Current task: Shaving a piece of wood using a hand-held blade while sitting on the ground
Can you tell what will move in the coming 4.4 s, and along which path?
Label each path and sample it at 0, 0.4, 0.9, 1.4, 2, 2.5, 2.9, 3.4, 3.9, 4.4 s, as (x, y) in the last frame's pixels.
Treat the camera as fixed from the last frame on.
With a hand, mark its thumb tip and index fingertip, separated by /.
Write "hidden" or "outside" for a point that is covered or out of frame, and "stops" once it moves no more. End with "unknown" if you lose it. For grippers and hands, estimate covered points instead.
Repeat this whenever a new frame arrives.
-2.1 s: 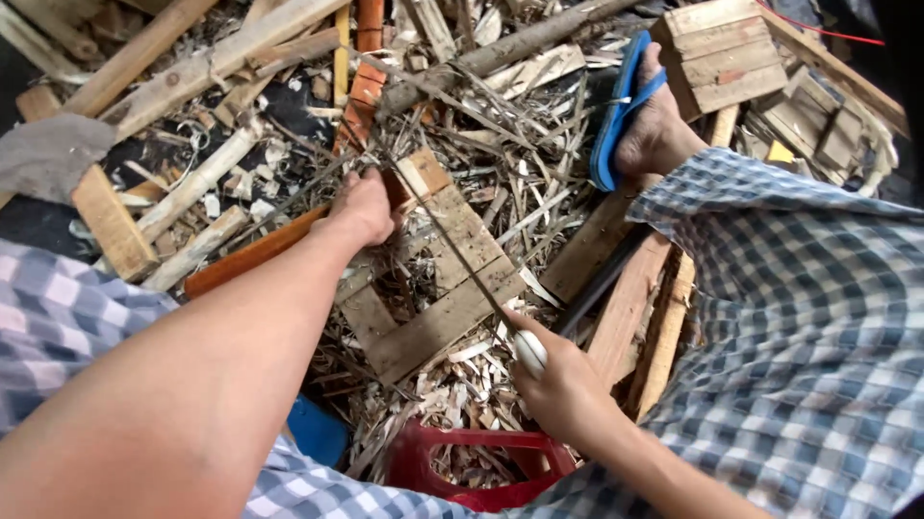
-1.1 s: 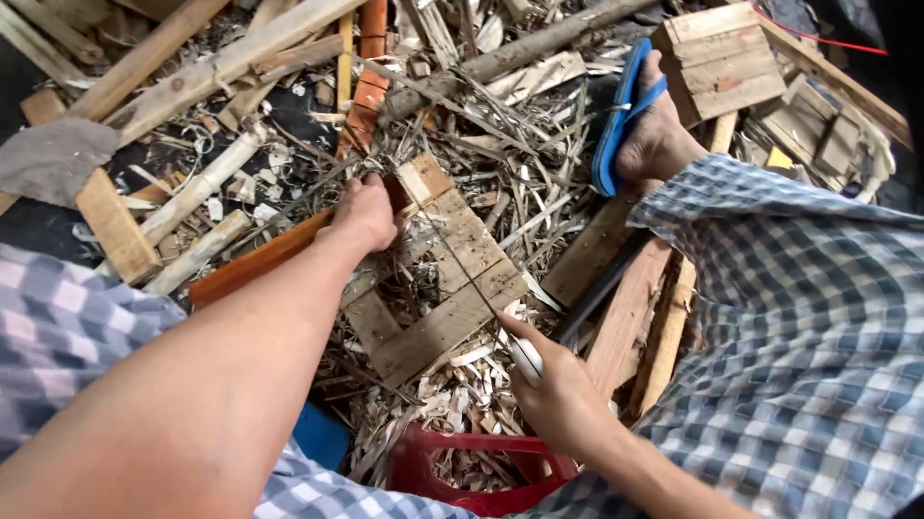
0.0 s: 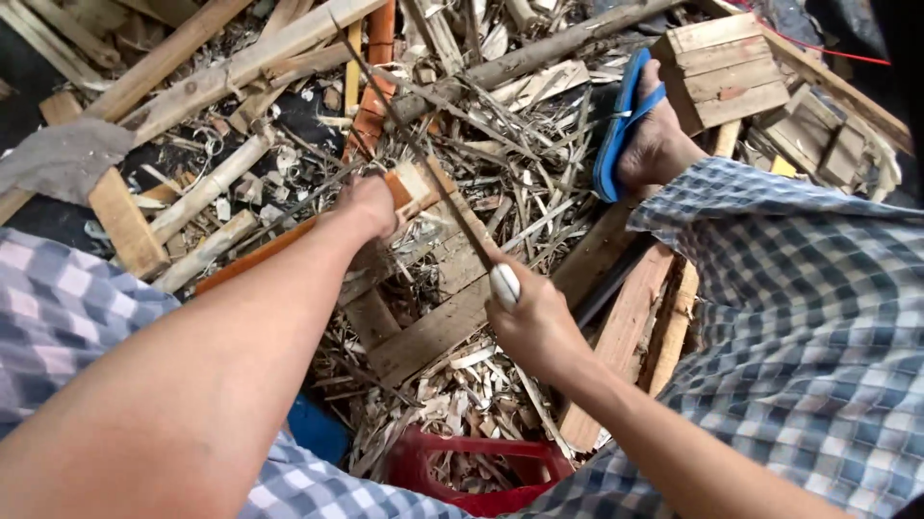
hand saw with white handle: (439, 187) (458, 241) (412, 185) (425, 198) (432, 234) (433, 236) (452, 255) (457, 256) (465, 256) (450, 233)
orange-brown wooden plank: (305, 228) (309, 218) (309, 227) (312, 228) (317, 239) (302, 247) (298, 236) (298, 229) (304, 224) (307, 231)
left hand: (396, 227)/(368, 193) (385, 219)/(360, 187) (390, 220)/(371, 182) (390, 223)/(371, 184) (387, 232)/(368, 195) (382, 232)/(361, 194) (375, 230)/(355, 189) (361, 231)/(356, 188) (367, 227)/(363, 184) (378, 222)/(361, 186)
right hand: (486, 305)/(477, 258) (530, 358)/(514, 299) (465, 275)/(445, 226) (480, 291)/(465, 245) (496, 332)/(475, 285) (501, 326)/(486, 278) (528, 363)/(504, 309) (523, 359)/(505, 307) (525, 356)/(508, 305) (529, 335)/(498, 284)

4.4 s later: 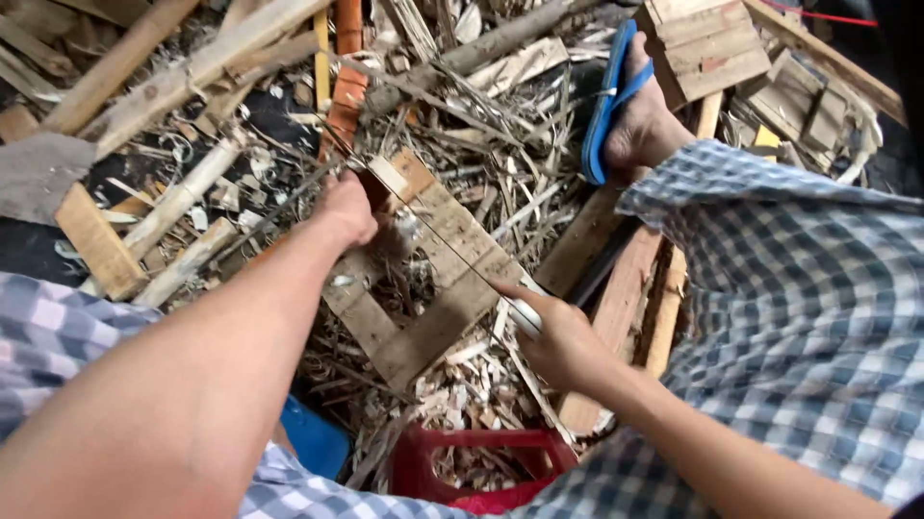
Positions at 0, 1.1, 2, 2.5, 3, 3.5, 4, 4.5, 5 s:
hand saw with white handle: (436, 234) (428, 234) (454, 254) (443, 256) (431, 244) (405, 221) (398, 215) (392, 212) (393, 195)
left hand: (364, 223)/(345, 186) (369, 226)/(349, 184) (372, 232)/(355, 187) (363, 236)/(355, 201) (382, 234)/(360, 199) (392, 229)/(360, 198) (384, 230)/(356, 199) (379, 235)/(353, 194) (382, 224)/(352, 187)
right hand: (520, 335)/(486, 284) (495, 335)/(479, 285) (524, 364)/(505, 310) (509, 355)/(486, 303) (504, 353)/(489, 303) (474, 328)/(458, 280) (465, 320)/(454, 274) (457, 317)/(437, 266) (452, 300)/(434, 259)

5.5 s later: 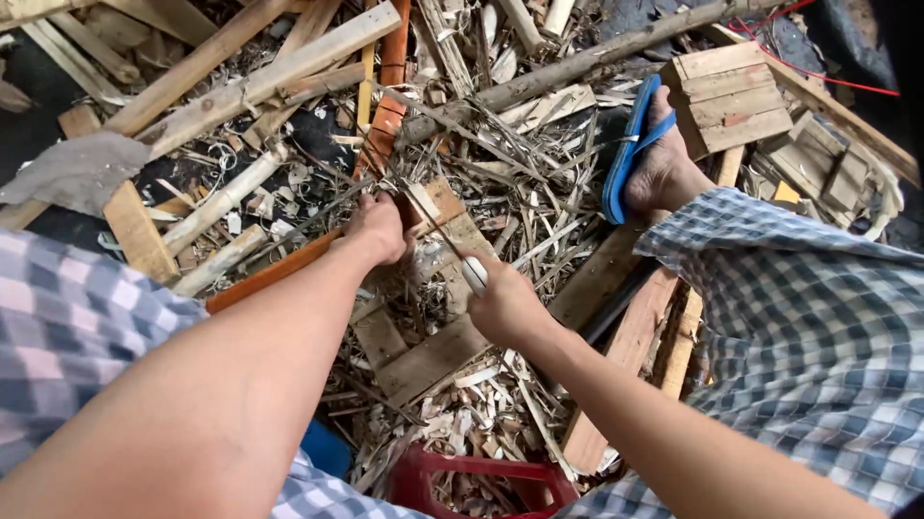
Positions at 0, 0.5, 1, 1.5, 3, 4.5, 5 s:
hand saw with white handle: (416, 202) (422, 208) (408, 203) (411, 202) (390, 203) (411, 207) (419, 220)
right hand: (476, 308)/(456, 261) (489, 309)/(460, 258) (480, 306)/(454, 257) (458, 296)/(450, 256) (449, 298)/(434, 254) (464, 301)/(449, 254) (475, 316)/(459, 269)

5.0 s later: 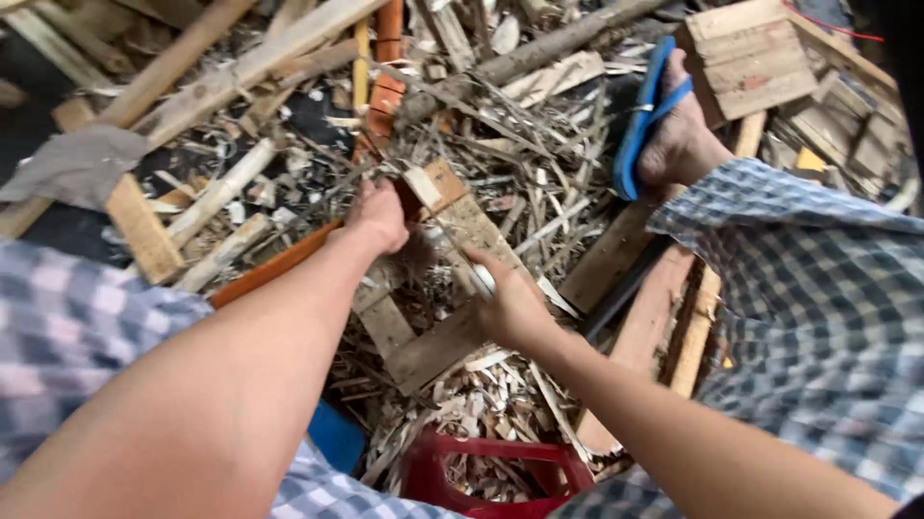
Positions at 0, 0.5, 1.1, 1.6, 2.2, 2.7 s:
hand saw with white handle: (422, 206) (424, 203) (423, 193) (412, 189) (463, 261) (522, 195)
right hand: (479, 304)/(463, 256) (472, 296)/(457, 247) (482, 293)/(458, 248) (481, 288)/(459, 233) (533, 367)/(507, 309) (547, 340)/(550, 289)

